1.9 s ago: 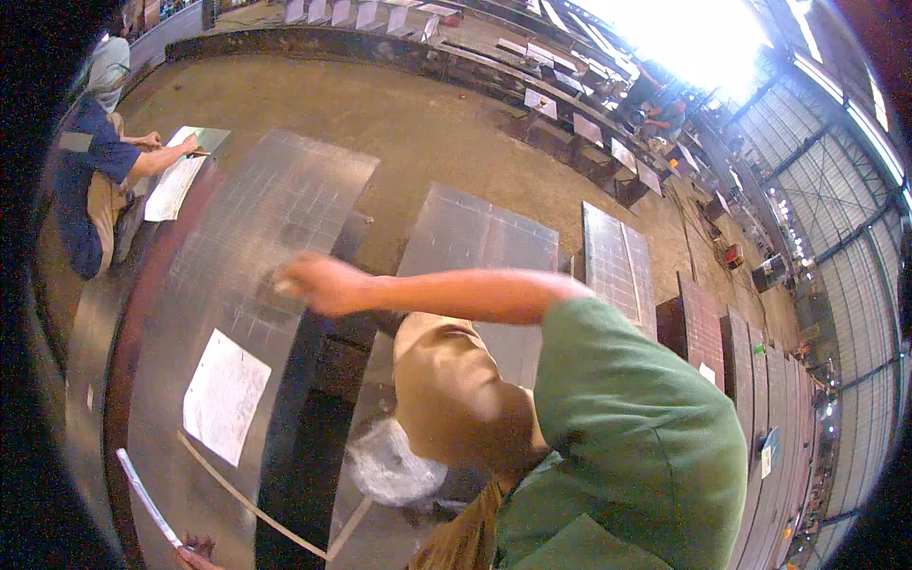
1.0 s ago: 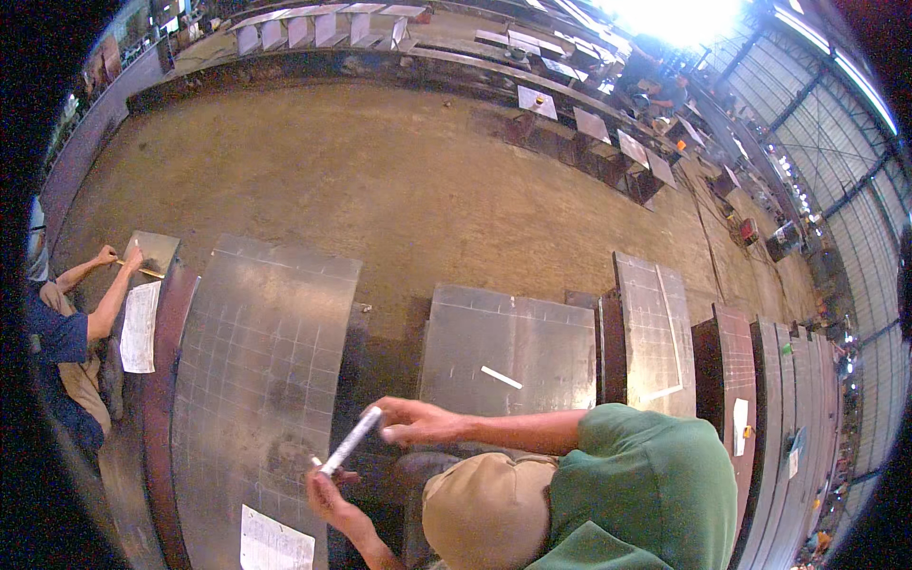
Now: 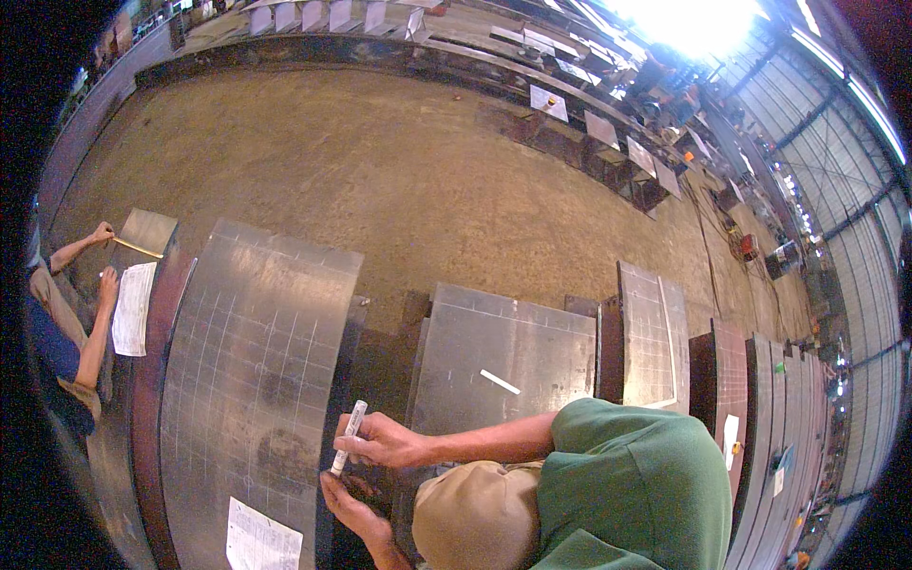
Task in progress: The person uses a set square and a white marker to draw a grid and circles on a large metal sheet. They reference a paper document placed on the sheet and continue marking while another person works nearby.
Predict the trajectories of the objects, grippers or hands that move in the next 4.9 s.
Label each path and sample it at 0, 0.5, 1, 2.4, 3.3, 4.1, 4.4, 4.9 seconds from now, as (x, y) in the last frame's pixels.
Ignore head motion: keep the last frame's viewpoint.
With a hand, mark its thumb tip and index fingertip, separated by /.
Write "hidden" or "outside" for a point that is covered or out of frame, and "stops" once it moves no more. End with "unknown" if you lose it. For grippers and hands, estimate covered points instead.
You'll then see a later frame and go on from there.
white marker pen: (349, 436) (364, 436) (386, 382) (299, 445) (299, 452) (299, 441) (297, 451) (300, 471)
white marker cap: (333, 475) (333, 481) (304, 497) hidden outside stops
left hand: (321, 475)/(341, 473) (318, 482)/(339, 482) (296, 501)/(308, 511) outside outside outside stops
right hand: (339, 442)/(346, 448) (357, 452)/(353, 451) (379, 356)/(378, 367) (296, 453)/(293, 447) (296, 460)/(293, 455) (297, 450)/(295, 445) (293, 459)/(291, 452) (300, 480)/(295, 475)

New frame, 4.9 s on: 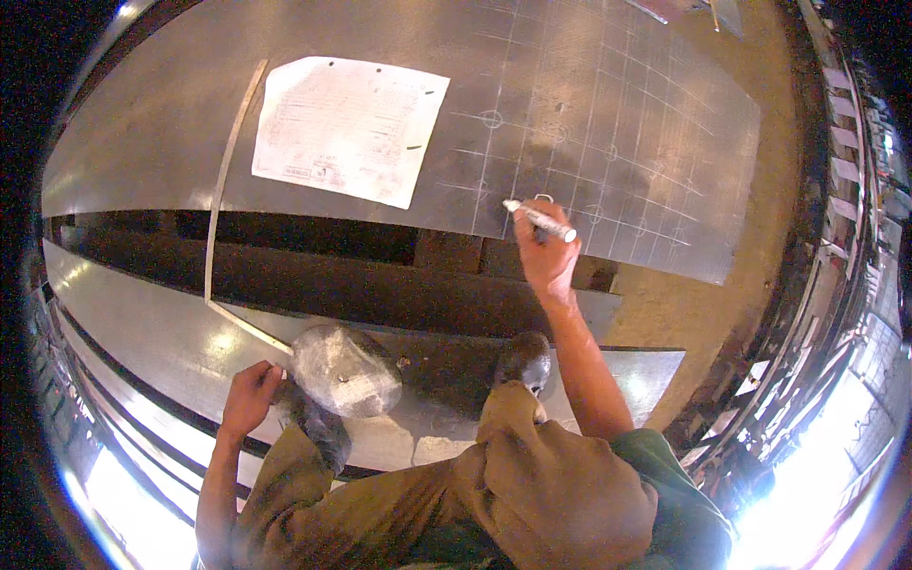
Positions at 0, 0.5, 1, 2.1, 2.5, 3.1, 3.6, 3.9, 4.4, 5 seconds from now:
white marker pen: (540, 221) (608, 223) (611, 185) (607, 195) (609, 183) (549, 163) (540, 170) (551, 174) (538, 178) (657, 210)
right hand: (522, 216)/(530, 208) (590, 210)/(596, 211) (597, 179)/(602, 179) (594, 188)/(600, 189) (593, 176)/(600, 174) (531, 161)/(538, 157) (523, 169)/(530, 162) (535, 172)/(543, 168) (528, 172)/(535, 163) (649, 200)/(650, 202)

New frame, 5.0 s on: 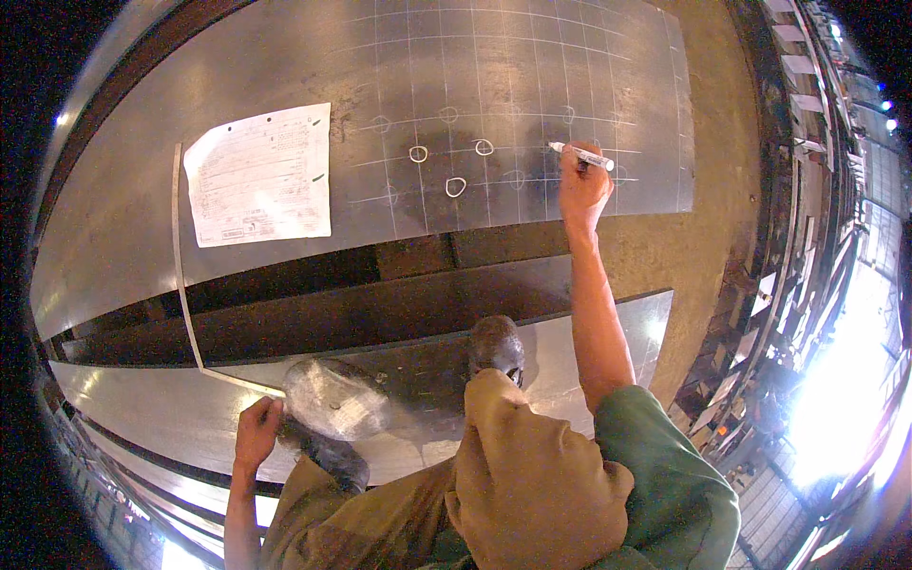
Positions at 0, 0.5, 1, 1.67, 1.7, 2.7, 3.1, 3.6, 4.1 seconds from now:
white marker pen: (583, 155) (569, 149) (580, 159) (625, 158) (626, 156) (629, 158) (621, 152) (553, 197) (432, 195)
right hand: (570, 149)/(574, 151) (556, 145)/(562, 148) (564, 154)/(569, 156) (615, 150)/(619, 154) (615, 149)/(619, 152) (616, 151)/(622, 155) (608, 147)/(612, 151) (535, 192)/(538, 191) (416, 201)/(420, 191)

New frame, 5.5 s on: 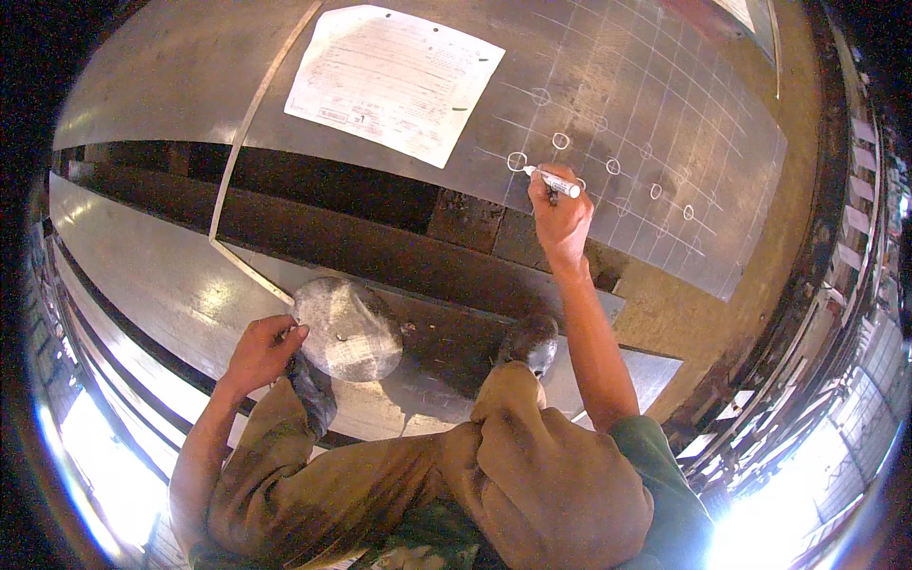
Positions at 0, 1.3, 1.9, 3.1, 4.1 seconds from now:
white marker pen: (553, 181) (642, 223) (650, 226) (674, 244) (709, 275)
left hand: (304, 330)/(292, 336) (306, 314)/(293, 320) (305, 313)/(290, 320) stops
right hand: (534, 177)/(543, 171) (634, 213)/(637, 212) (640, 217)/(642, 219) (667, 234)/(671, 237) (703, 261)/(701, 263)

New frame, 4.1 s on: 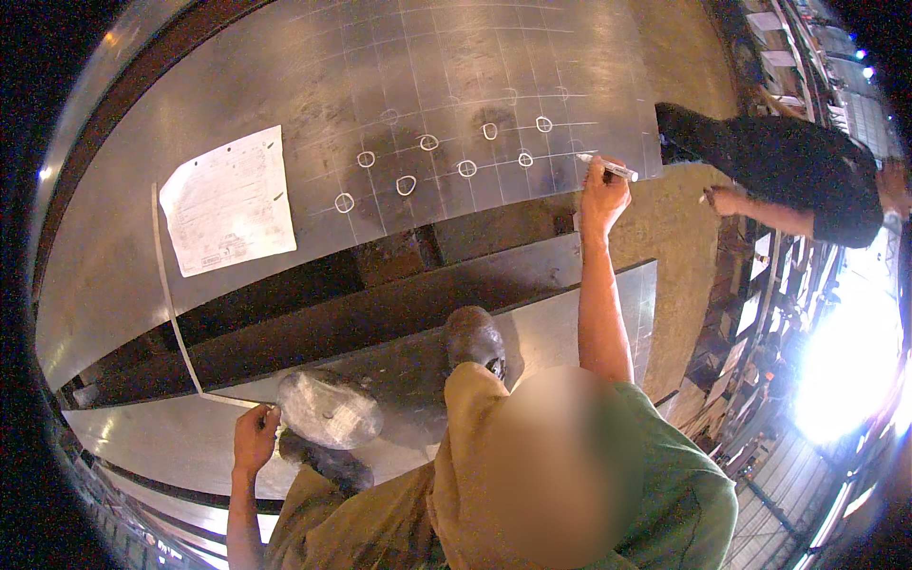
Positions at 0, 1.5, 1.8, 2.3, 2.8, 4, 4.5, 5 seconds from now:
white marker pen: (608, 167) (616, 169) (542, 207) (465, 270) (498, 244) (552, 281) (537, 285) (553, 284)
left hand: (275, 413)/(273, 423) (277, 410)/(269, 416) (269, 394)/(258, 398) (281, 399)/(266, 397) (325, 427)/(301, 411) unknown
right hand: (592, 157)/(593, 161) (603, 161)/(598, 170) (535, 204)/(527, 213) (460, 270)/(450, 282) (488, 243)/(479, 257) (540, 270)/(525, 276) (538, 275)/(525, 282) (554, 274)/(543, 280)

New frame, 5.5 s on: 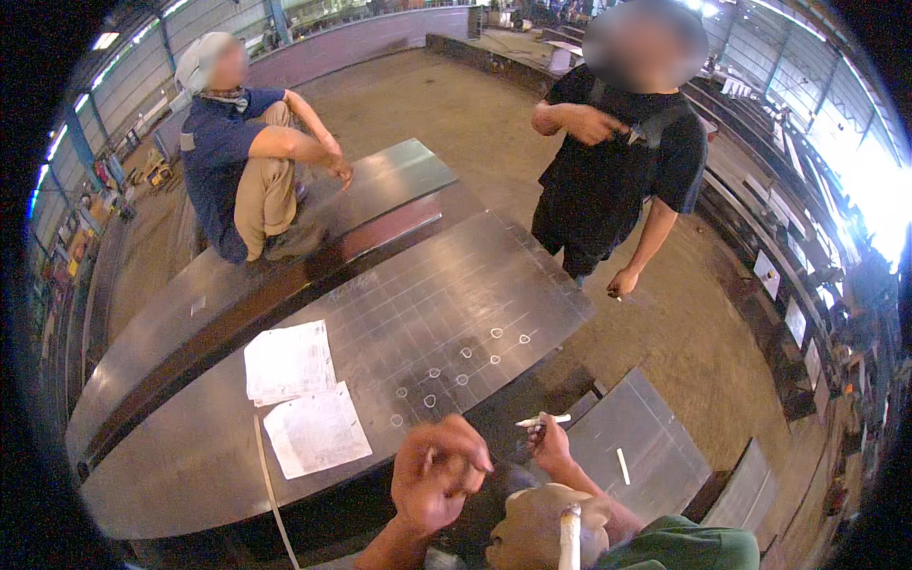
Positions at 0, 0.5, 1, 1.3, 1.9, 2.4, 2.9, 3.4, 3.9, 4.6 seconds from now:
white marker pen: (544, 420) (548, 420) (549, 420) (567, 415) (584, 410) (574, 411) (567, 412) (561, 415) (552, 417) (512, 431)
cigarette: (570, 539) (556, 542) (548, 538) (522, 395) hidden hidden hidden hidden hidden hidden
left hand: (457, 455)/(469, 448) (516, 553)/(510, 550) (528, 544)/(535, 525) (513, 420)/(517, 407) (467, 465)/(460, 457) (460, 460)/(460, 459) (452, 469)/(452, 466) (445, 476)/(444, 470) stops
right hand: (544, 414)/(539, 421) (547, 413)/(543, 422) (549, 412)/(544, 420) (568, 406)/(562, 413) (584, 400)/(578, 410) (574, 400)/(569, 411) (567, 404)/(563, 412) (561, 406)/(557, 414) (552, 407)/(548, 415) (513, 425)/(508, 431)

